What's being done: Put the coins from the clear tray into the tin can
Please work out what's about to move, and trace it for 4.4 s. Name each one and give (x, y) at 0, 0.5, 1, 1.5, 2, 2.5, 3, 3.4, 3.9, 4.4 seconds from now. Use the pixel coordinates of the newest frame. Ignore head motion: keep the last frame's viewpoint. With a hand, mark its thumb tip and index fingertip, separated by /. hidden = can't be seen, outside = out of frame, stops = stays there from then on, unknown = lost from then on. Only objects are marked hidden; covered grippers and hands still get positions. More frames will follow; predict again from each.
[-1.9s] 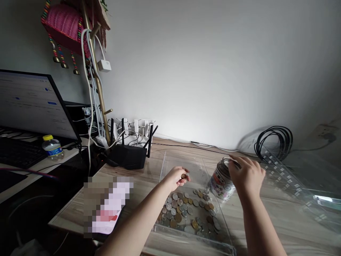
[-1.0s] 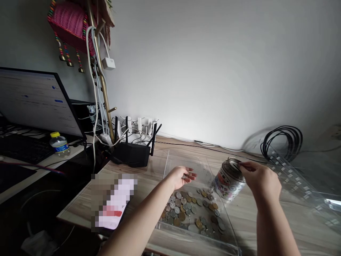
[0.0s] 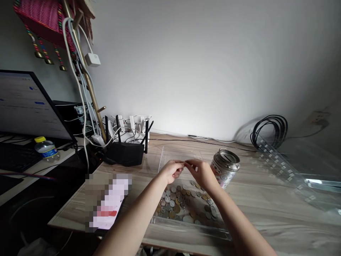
left hand: (187, 165)/(187, 165) (183, 168)/(187, 164) (187, 163)/(186, 166) (188, 162)/(191, 165) (182, 167)/(186, 163) (179, 158)/(186, 161) (180, 158)/(187, 165) (177, 159)/(182, 159) (172, 153)/(186, 159) (175, 155)/(182, 158)
right hand: (187, 165)/(183, 164) (230, 155)/(233, 155) (203, 157)/(201, 156) (187, 169)/(182, 164) (228, 156)/(228, 155) (229, 154)/(229, 151) (185, 170)/(180, 169) (229, 156)/(231, 155) (179, 173)/(176, 176) (229, 157)/(232, 159)

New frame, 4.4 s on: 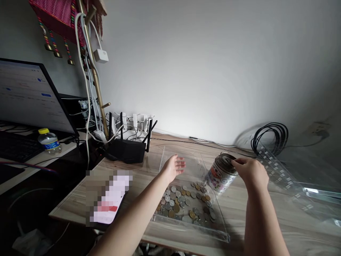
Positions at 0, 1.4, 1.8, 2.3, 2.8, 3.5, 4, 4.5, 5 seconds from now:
left hand: (177, 155)/(184, 159) (171, 155)/(175, 156) (171, 169)/(175, 171) (167, 182)/(169, 181) (168, 182)/(172, 180) (168, 182)/(172, 181) (172, 182)/(170, 188) (171, 183)/(171, 186) (173, 185)/(175, 183)
right hand: (231, 161)/(233, 163) (169, 214)/(167, 210) (175, 177)/(174, 175) (186, 219)/(182, 208) (175, 192)/(174, 187) (177, 204)/(178, 201) (216, 224)/(206, 208) (217, 223)/(208, 217) (182, 182)/(183, 175)

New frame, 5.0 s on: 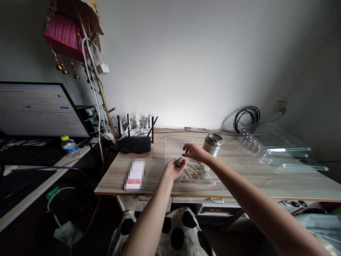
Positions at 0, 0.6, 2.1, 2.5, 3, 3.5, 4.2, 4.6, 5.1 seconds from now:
handful of coins: (178, 163) (175, 166) (183, 151) (185, 150) (183, 151) (183, 151) (183, 151) (183, 151) (181, 149)
left hand: (178, 160)/(179, 158) (175, 159)/(174, 160) (188, 146)/(187, 146) (189, 146)/(189, 144) (186, 148)/(188, 147) (187, 148)/(186, 144) (186, 147)/(187, 147) (187, 146)/(189, 145) (183, 145)/(186, 145)
right hand: (184, 155)/(184, 152) (201, 178)/(202, 180) (217, 136)/(216, 136) (187, 146)/(186, 149) (218, 137)/(219, 137) (186, 148)/(185, 150) (217, 136)/(217, 137) (187, 147)/(186, 149) (218, 134)/(219, 133)

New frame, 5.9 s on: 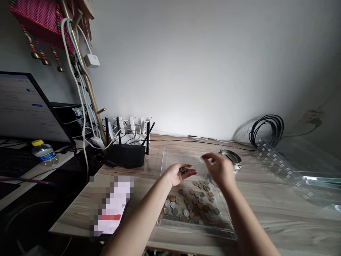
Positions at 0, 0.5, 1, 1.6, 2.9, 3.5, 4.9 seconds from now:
left hand: (187, 165)/(191, 165) (187, 167)/(190, 164) (186, 162)/(192, 165) (186, 165)/(191, 164) (182, 158)/(187, 163) stops
right hand: (207, 158)/(205, 157) (229, 153)/(229, 151) (204, 159)/(202, 158) (230, 153)/(231, 153) (185, 174)/(182, 174) (228, 153)/(230, 154) (230, 153)/(231, 156)

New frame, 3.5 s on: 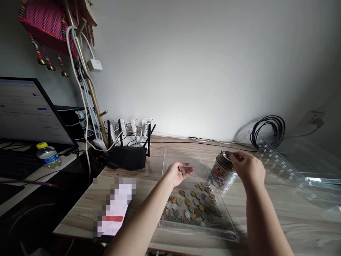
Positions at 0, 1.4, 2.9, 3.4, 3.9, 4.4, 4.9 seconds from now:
left hand: (183, 165)/(189, 164) (183, 163)/(190, 164) (190, 179)/(189, 183) (180, 163)/(184, 163) (180, 166)/(183, 165) (183, 183)/(187, 182) (181, 189)/(184, 190)
right hand: (229, 155)/(231, 156) (231, 155)/(231, 158) (228, 156)/(227, 154) (173, 221)/(166, 193) unknown

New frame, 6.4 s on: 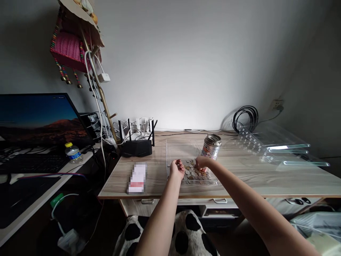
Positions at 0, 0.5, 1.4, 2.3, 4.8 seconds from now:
left hand: (177, 160)/(179, 160) (179, 161)/(181, 159) (178, 161)/(180, 159) (179, 158)/(177, 157) (175, 175)/(176, 172)
right hand: (194, 167)/(194, 166) (187, 161)/(187, 159) (185, 158)/(185, 158) (184, 169)/(182, 167) (182, 177)/(180, 173)

